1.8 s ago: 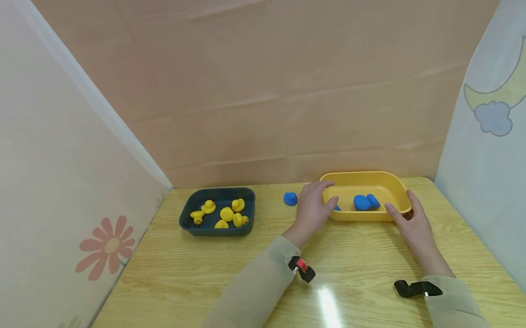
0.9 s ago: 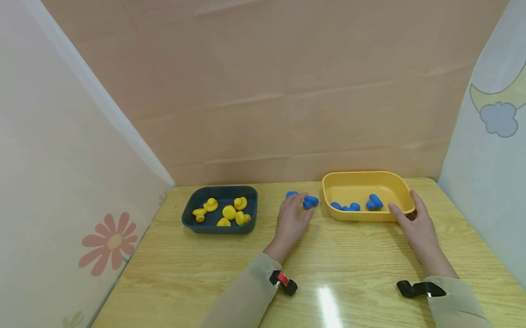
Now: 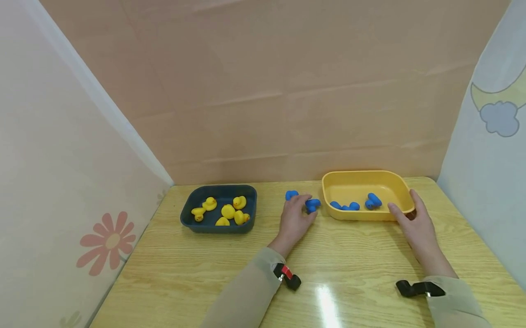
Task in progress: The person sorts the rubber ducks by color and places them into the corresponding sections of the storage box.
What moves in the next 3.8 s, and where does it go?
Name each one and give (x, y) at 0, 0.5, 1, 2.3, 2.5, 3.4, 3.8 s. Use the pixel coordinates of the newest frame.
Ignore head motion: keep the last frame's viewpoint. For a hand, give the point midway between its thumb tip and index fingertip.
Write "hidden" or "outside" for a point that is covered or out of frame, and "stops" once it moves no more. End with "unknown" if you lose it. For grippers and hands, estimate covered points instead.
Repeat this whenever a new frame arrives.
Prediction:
blue rubber duck: (312, 205) (315, 206) (314, 208) (326, 191) (332, 189) (340, 186) (342, 188)
left hand: (319, 206) (321, 208) (320, 210) (333, 195) (339, 192) (348, 189) (349, 191)

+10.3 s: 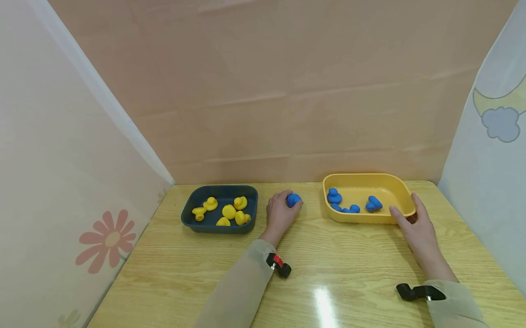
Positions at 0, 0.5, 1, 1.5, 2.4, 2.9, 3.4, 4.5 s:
blue rubber duck: (293, 200) (296, 197) (303, 194) (312, 193) (327, 193) (335, 194) (338, 195) (340, 196)
left hand: (302, 198) (304, 197) (310, 194) (321, 193) (334, 192) (344, 192) (347, 194) (348, 194)

